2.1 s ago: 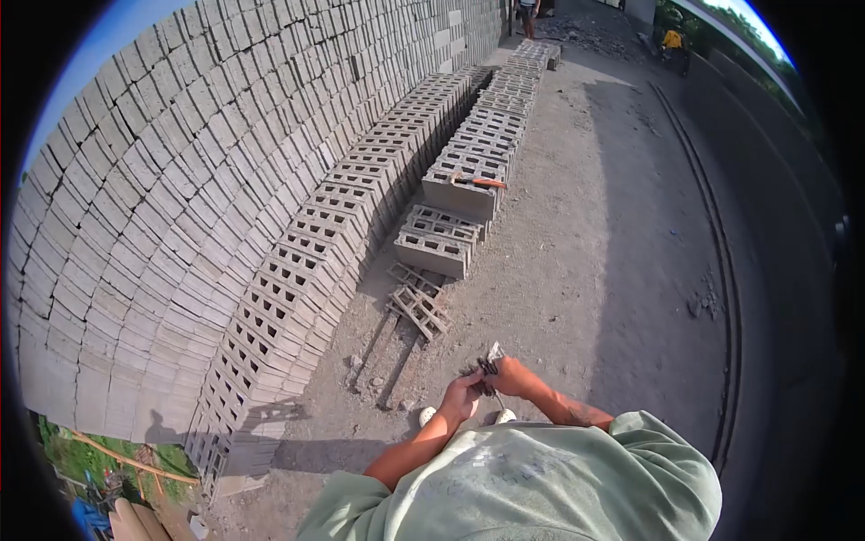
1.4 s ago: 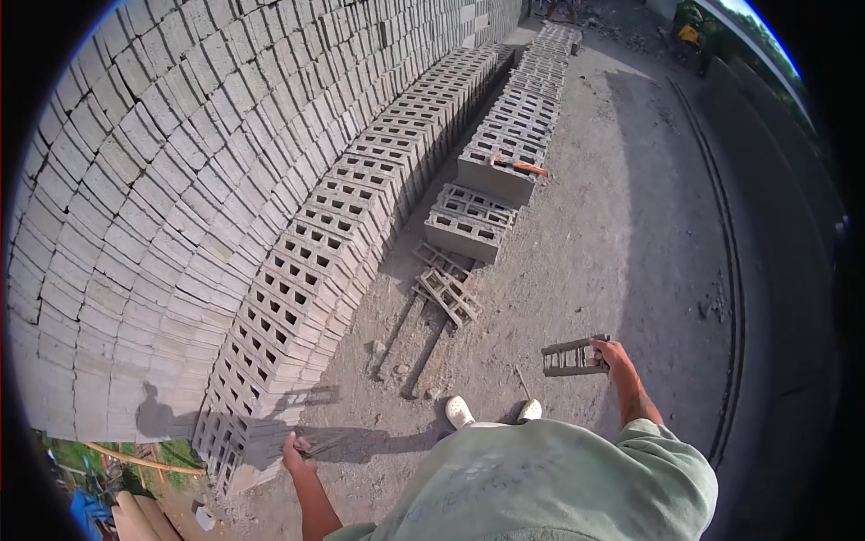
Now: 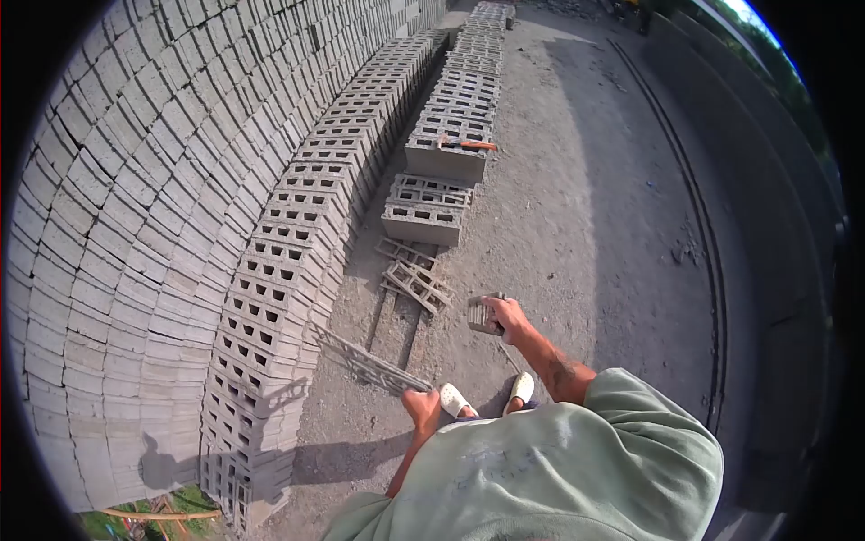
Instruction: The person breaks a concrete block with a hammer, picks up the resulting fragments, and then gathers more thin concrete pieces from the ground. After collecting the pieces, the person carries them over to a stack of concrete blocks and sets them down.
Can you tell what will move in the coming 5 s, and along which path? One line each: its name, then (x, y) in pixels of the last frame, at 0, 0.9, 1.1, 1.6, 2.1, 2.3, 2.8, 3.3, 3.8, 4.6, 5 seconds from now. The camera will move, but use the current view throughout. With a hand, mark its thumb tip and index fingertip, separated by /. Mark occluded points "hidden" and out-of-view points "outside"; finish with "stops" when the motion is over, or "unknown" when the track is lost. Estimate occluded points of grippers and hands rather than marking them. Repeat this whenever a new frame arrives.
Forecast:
bundle of thin ladder-shaped concrete pieces: (485, 315) (505, 371) (506, 373) (433, 393) (357, 426) (351, 439) (408, 398) (377, 413) (392, 369) stops
left hand: (430, 390)/(422, 396) (509, 363)/(499, 360) (507, 372)/(498, 360) (407, 392)/(406, 386) (378, 400)/(390, 394) (383, 400)/(394, 392) (360, 401)/(360, 405) (336, 405)/(332, 407) (358, 365)/(356, 366) (297, 469)/(298, 470) (244, 502)/(259, 502)
right hand: (487, 298)/(491, 308) (517, 367)/(498, 365) (515, 373)/(497, 369) (445, 446)/(418, 413) (370, 491)/(330, 458) (380, 498)/(329, 465) (441, 397)/(440, 397) (418, 414)/(430, 412) (418, 376)/(430, 379) (375, 418)/(375, 410) (301, 421)/(302, 413)

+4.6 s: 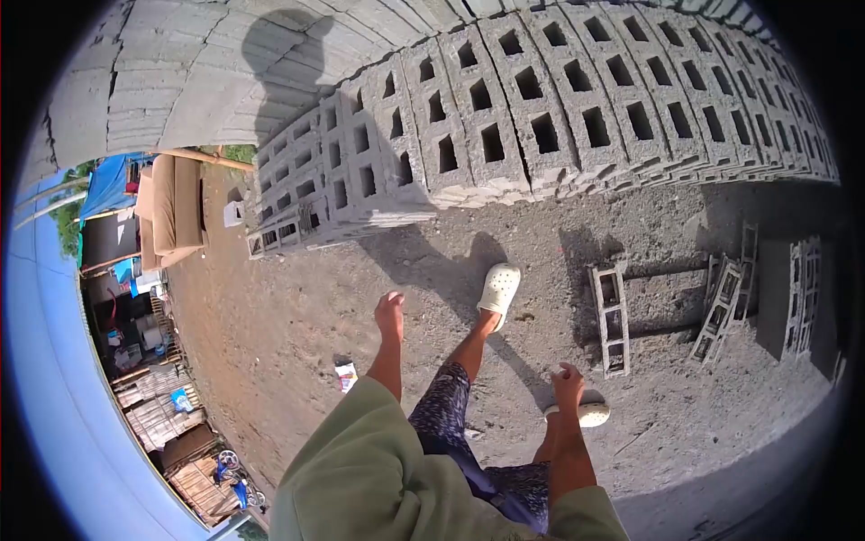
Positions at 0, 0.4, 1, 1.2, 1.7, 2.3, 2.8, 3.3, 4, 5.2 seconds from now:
bundle of thin ladder-shaped concrete pieces: (280, 234) (280, 234) (278, 229) (288, 231) (289, 230) (243, 257) (211, 348) outside (610, 331) (611, 327)
left hand: (399, 296)/(398, 291) (283, 248)/(304, 255) (249, 254)/(241, 265) (260, 255)/(260, 263) (261, 243)/(260, 249) (210, 288)/(206, 284) (163, 364)/(142, 332) unknown
right hand: (550, 375)/(561, 364) (494, 292)/(507, 277) (297, 207)/(320, 201) (294, 210)/(314, 206) (294, 223)/(313, 213) (441, 338)/(460, 307) (400, 410)/(447, 350) outside/(642, 540) (620, 375)/(622, 381) (619, 368)/(623, 379)

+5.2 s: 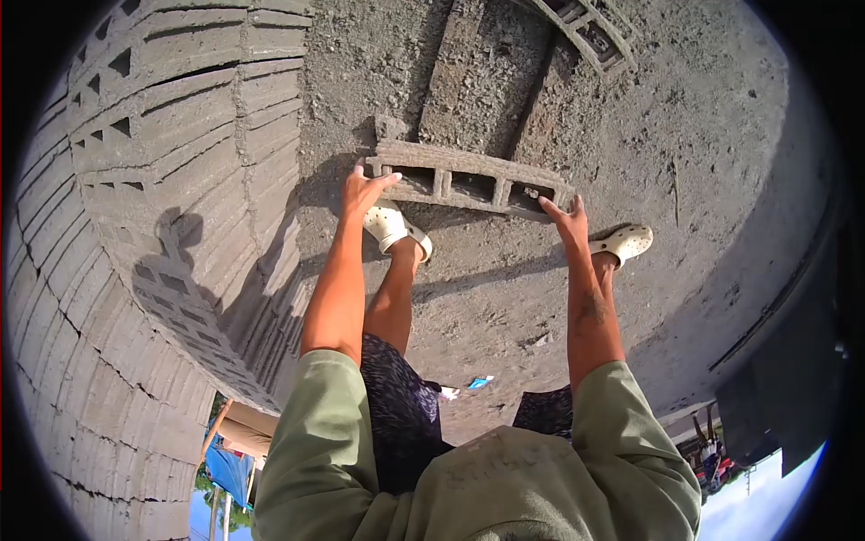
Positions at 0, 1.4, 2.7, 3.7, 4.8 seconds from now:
bundle of thin ladder-shaped concrete pieces: (588, 30) (588, 30) outside hidden (786, 164)
left hand: (397, 175)/(362, 153) (632, 297)/(611, 259) (664, 56)/(660, 13) unknown
right hand: (541, 198)/(570, 189) (740, 335)/(740, 316) (656, 36)/(659, 47) unknown

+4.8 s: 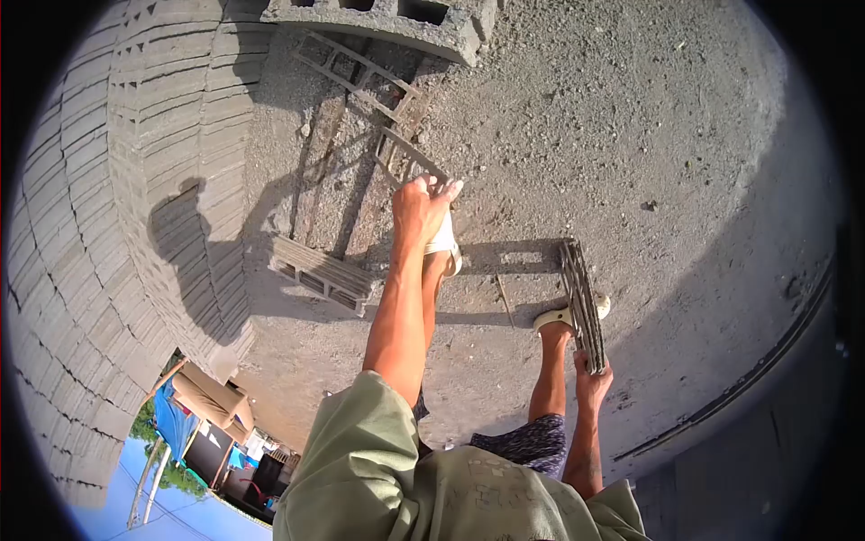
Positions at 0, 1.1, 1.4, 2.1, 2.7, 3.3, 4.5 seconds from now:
bundle of thin ladder-shaped concrete pieces: (582, 306) (583, 341) outside hidden hidden hidden hidden
thin ladder-shaped concrete piece: (409, 160) (349, 115) (437, 221) hidden hidden hidden (466, 345)
thin ladder-shaped concrete piece: (355, 76) (282, 113) (426, 449) hidden hidden hidden hidden
left hand: (451, 185)/(437, 185) (291, 154)/(292, 162) (420, 493)/(410, 467) unknown
right hand: (580, 356)/(586, 358) (581, 345)/(580, 355) (619, 504)/(604, 485) unknown

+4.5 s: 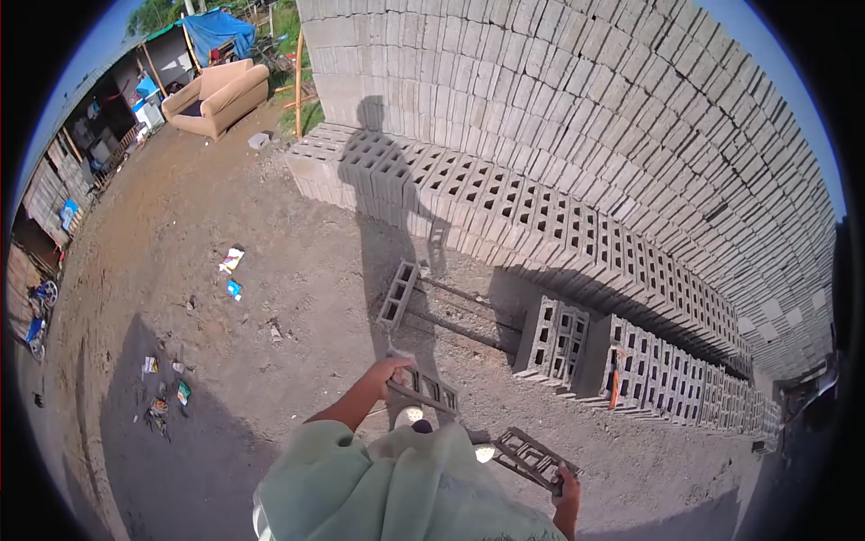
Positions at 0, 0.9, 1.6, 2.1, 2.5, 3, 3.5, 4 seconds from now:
bundle of thin ladder-shaped concrete pieces: (534, 460) (519, 400) (514, 396) (515, 439) (478, 431) (484, 423) (463, 379) (438, 338)
thin ladder-shaped concrete piece: (423, 388) (427, 351) (410, 311) (461, 363) hidden hidden hidden hidden
left hand: (409, 358)/(396, 366) (411, 379)/(405, 380) (418, 381)/(411, 374) (463, 389)/(455, 387) (488, 431)/(487, 424) (487, 418)/(488, 415) (440, 372)/(444, 368) (436, 339)/(442, 342)
right hand: (565, 464)/(563, 467) (528, 414)/(527, 417) (528, 390)/(528, 395) (514, 422)/(508, 420) (499, 441)/(484, 429) (513, 424)/(497, 412) (479, 357)/(474, 357) (430, 298)/(433, 305)

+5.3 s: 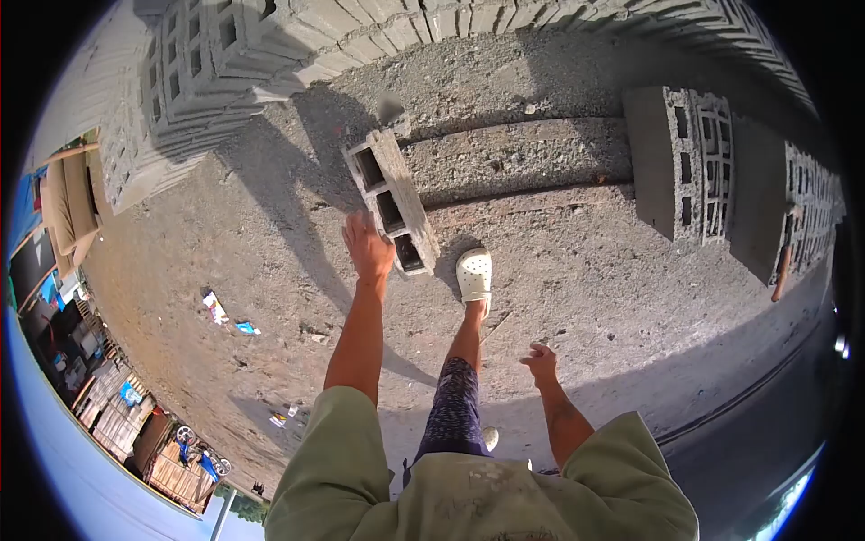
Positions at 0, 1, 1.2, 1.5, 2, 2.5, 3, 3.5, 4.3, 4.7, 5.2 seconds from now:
thin ladder-shaped concrete piece: (711, 165) (711, 165) (711, 165) (711, 165) (717, 167) (768, 217) (591, 387) (403, 414) (361, 216) (407, 218) (407, 218)
left hand: (382, 237)/(373, 217) (677, 400)/(677, 384) (718, 356)/(716, 345) (721, 265)/(721, 249) (716, 243)/(720, 232) (751, 276)/(760, 269) (591, 374)/(584, 366) (396, 408)/(390, 402) (425, 288)/(402, 276) (530, 392)/(525, 376) (786, 459)/(790, 453)
right hand: (520, 361)/(529, 347) (714, 434)/(711, 429) (725, 418)/(723, 413) (711, 377)/(706, 376) (709, 382)/(702, 384) (688, 425)/(682, 425) (692, 450)/(688, 445) (665, 459)/(668, 453) (685, 419)/(684, 415) (693, 443)/(701, 431) (749, 454)/(744, 447)

